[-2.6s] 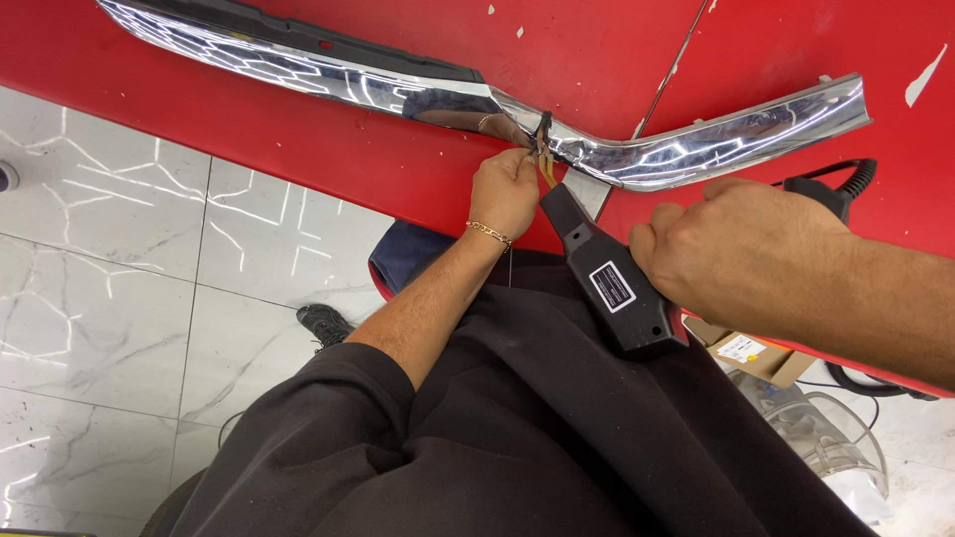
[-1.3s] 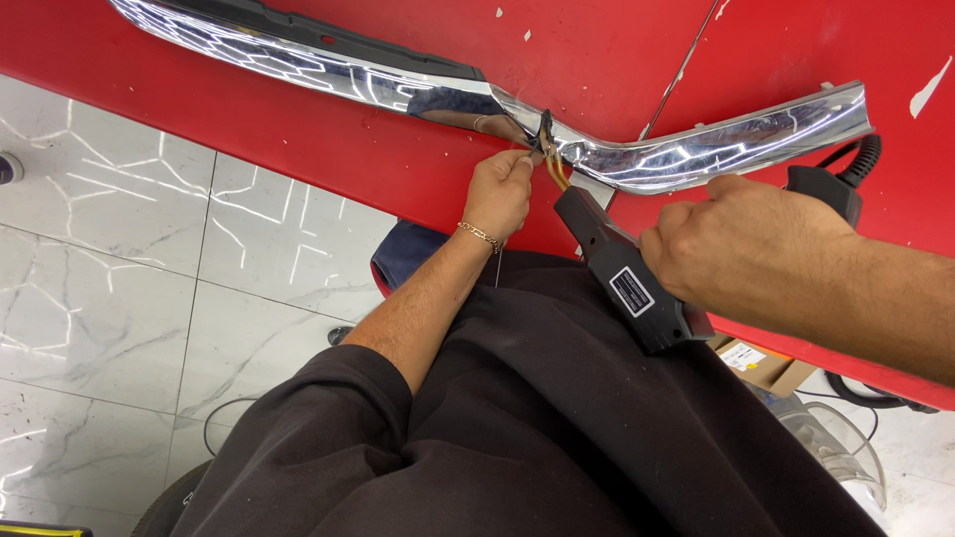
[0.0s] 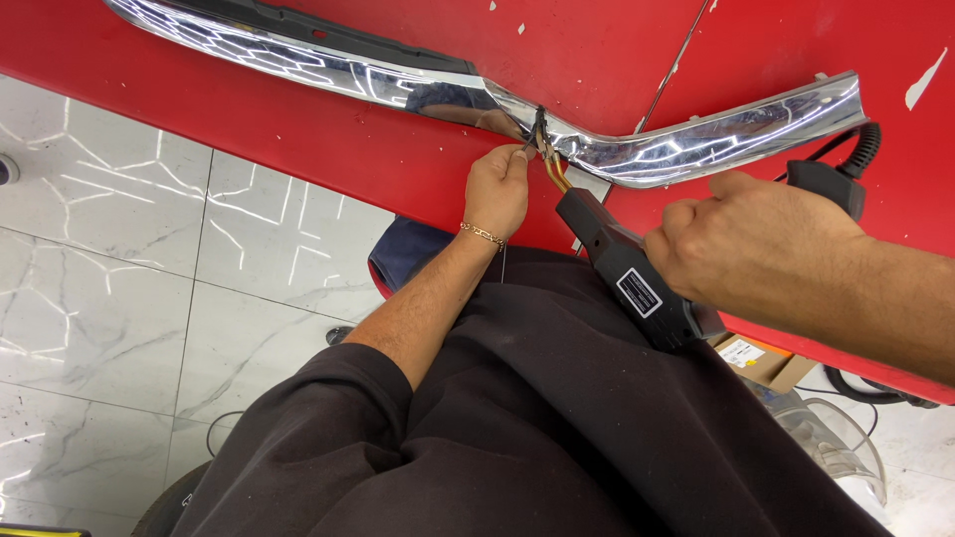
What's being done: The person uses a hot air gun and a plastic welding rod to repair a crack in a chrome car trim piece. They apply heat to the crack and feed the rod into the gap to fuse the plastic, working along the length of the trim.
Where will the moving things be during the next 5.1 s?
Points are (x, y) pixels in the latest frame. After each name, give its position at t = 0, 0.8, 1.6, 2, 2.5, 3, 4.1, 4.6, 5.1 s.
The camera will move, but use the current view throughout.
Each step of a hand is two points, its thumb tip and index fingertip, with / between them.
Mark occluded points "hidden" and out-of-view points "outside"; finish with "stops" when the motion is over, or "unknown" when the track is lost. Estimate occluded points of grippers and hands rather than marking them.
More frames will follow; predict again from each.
black plastic welding gun: (642, 286) (645, 285) (657, 283) (661, 288) (640, 311) (704, 295) (712, 281) (754, 205) (755, 181)
thin black plastic welding rod: (512, 201) (505, 204) (494, 194) (435, 34) outside outside stops
left hand: (519, 154)/(540, 154) (513, 157)/(532, 156) (514, 148)/(500, 186) (448, 36)/(470, 9) outside outside (473, 154)/(469, 52) (503, 136)/(485, 93) (493, 126)/(485, 87)
right hand: (715, 231)/(703, 246) (715, 230)/(701, 248) (713, 253)/(714, 246) (725, 239)/(716, 252) (688, 306)/(680, 300) (645, 333)/(637, 291) (773, 241)/(761, 249) (804, 123)/(788, 149) (801, 90)/(782, 117)

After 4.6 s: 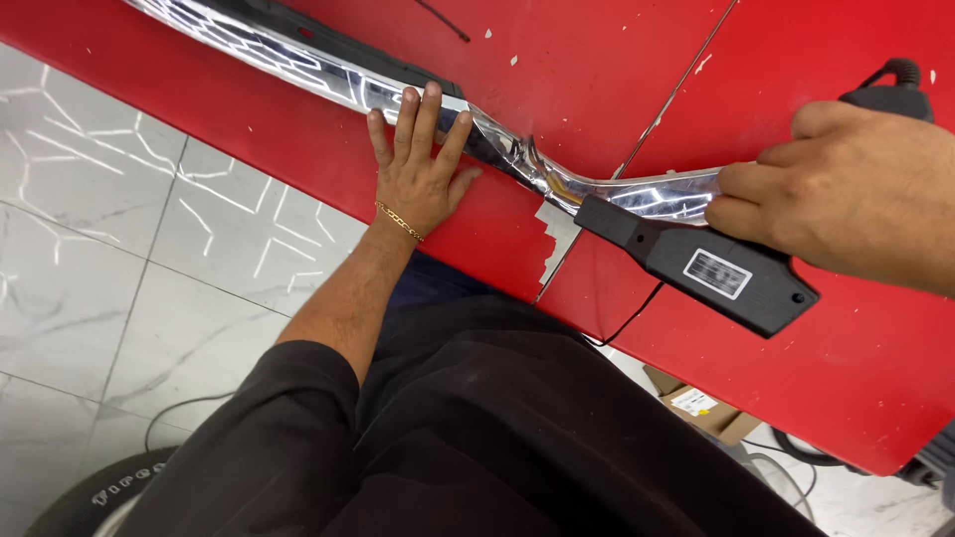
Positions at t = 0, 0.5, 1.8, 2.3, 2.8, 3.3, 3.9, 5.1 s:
black plastic welding gun: (716, 265) (719, 242) (706, 254) (688, 281) (680, 286) (676, 299) (664, 299) (635, 318)
left hand: (481, 161)/(465, 115) (473, 149)/(466, 109) stops
right hand: (770, 192)/(752, 215) (770, 160)/(750, 184) (761, 174)/(746, 202) (746, 205)/(729, 229) (736, 211)/(727, 235) (728, 234)/(723, 255) (714, 240)/(710, 255) (697, 264)/(689, 284)

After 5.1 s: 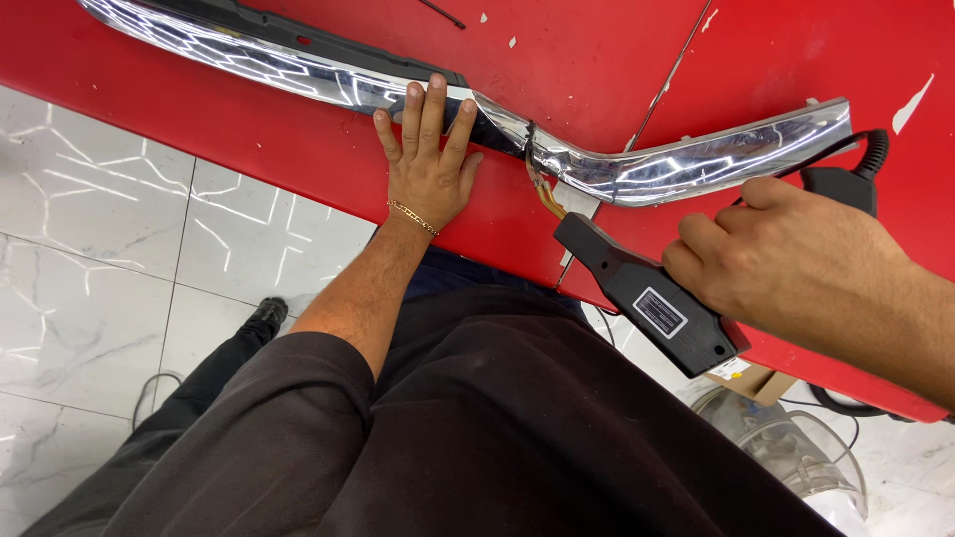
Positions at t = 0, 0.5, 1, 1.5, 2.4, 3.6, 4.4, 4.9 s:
black plastic welding gun: (664, 301) (654, 312) (645, 321) (648, 326) (631, 340) (626, 335) (612, 325) (609, 328)
thin black plastic welding rod: (436, 10) (436, 10) (436, 10) (436, 10) (455, 99) (448, 98) (442, 121) (432, 143)
left hand: (478, 145)/(470, 102) (477, 146)/(469, 101) (477, 148)/(470, 102) (389, 14)/outside (502, 114)/(477, 117) (470, 117)/(458, 124) (466, 138)/(459, 144) (468, 158)/(462, 164)
right hand: (723, 241)/(716, 262) (714, 253)/(709, 278) (702, 271)/(694, 288) (722, 287)/(705, 305) (708, 302)/(696, 320) (709, 297)/(692, 313) (692, 286)/(678, 302) (692, 292)/(678, 308)

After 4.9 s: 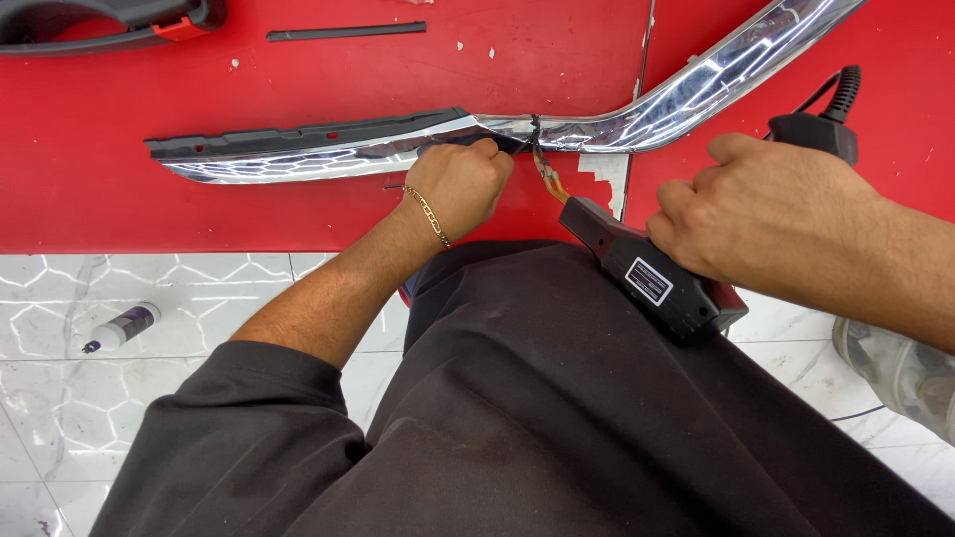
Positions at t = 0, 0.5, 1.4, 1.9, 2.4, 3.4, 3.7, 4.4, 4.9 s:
black plastic welding gun: (654, 270) (661, 274) (664, 270) (657, 263) (661, 271) (660, 280) (661, 272) (675, 262) (670, 247)
thin black plastic welding rod: (455, 173) (459, 179) (468, 184) (468, 188) (468, 189) (467, 195) (467, 197) (471, 180) (474, 179)
left hand: (488, 172)/(485, 179) (485, 179)/(483, 188) (477, 192)/(487, 194) (477, 196)/(488, 195) (475, 196)/(486, 196) (476, 203)/(483, 204) (477, 201)/(485, 202) (487, 174)/(490, 179) (490, 176)/(498, 177)
right hand: (717, 212)/(710, 231) (723, 213)/(719, 235) (722, 212)/(718, 232) (715, 203)/(711, 223) (721, 212)/(714, 231) (719, 224)/(707, 240) (721, 216)/(714, 234) (743, 199)/(736, 224) (748, 178)/(726, 202)

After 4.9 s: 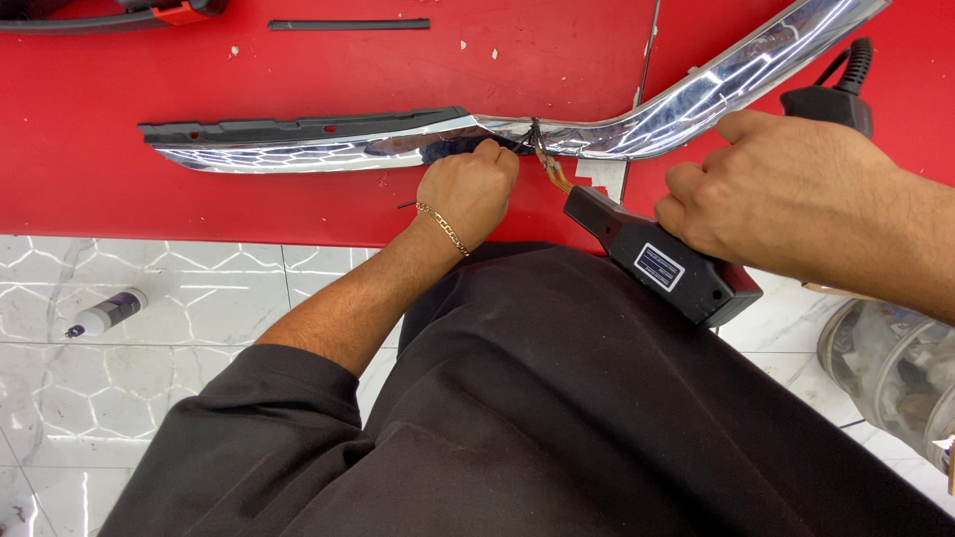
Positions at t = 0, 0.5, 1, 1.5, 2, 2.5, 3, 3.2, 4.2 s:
black plastic welding gun: (664, 257) (661, 252) (662, 246) (665, 244) (661, 244) (668, 244) (662, 243) (663, 241) (655, 235)
right hand: (743, 192)/(721, 214) (734, 186)/(713, 207) (729, 175)/(715, 199) (739, 163)/(723, 191) (727, 161)/(714, 188) (739, 162)/(725, 187) (728, 160)/(713, 189) (723, 161)/(716, 188) (710, 166)/(702, 184)

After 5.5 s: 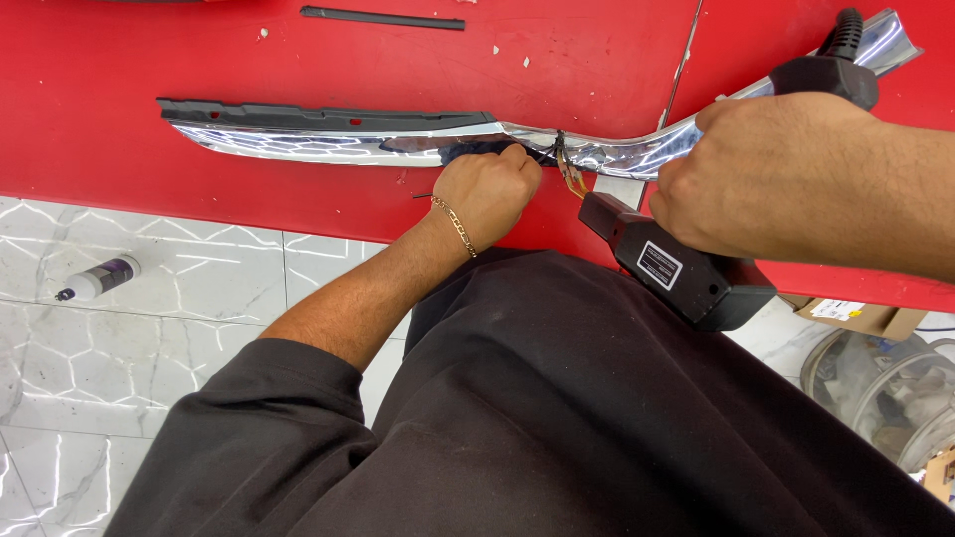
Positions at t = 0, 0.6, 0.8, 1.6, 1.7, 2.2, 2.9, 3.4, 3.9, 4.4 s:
black plastic welding gun: (667, 258) (664, 255) (665, 255) (692, 269) (705, 270) (685, 275) (684, 268) (678, 267) (670, 265) (663, 263)
thin black plastic welding rod: (488, 178) (489, 178) (488, 177) (443, 100) (436, 92) (454, 106) (477, 141) stops
left hand: (507, 180)/(513, 185) (508, 179)/(513, 187) (508, 177)/(513, 183) (459, 102)/(458, 99) (443, 96)/(450, 90) (470, 113)/(472, 118) (495, 154)/(497, 159) stops
right hand: (720, 186)/(719, 202) (719, 189)/(723, 204) (723, 190)/(729, 206) (762, 207)/(759, 232) (782, 201)/(773, 230) (749, 205)/(747, 228) (761, 198)/(747, 224) (752, 196)/(739, 220) (728, 195)/(734, 221) (721, 190)/(714, 217)

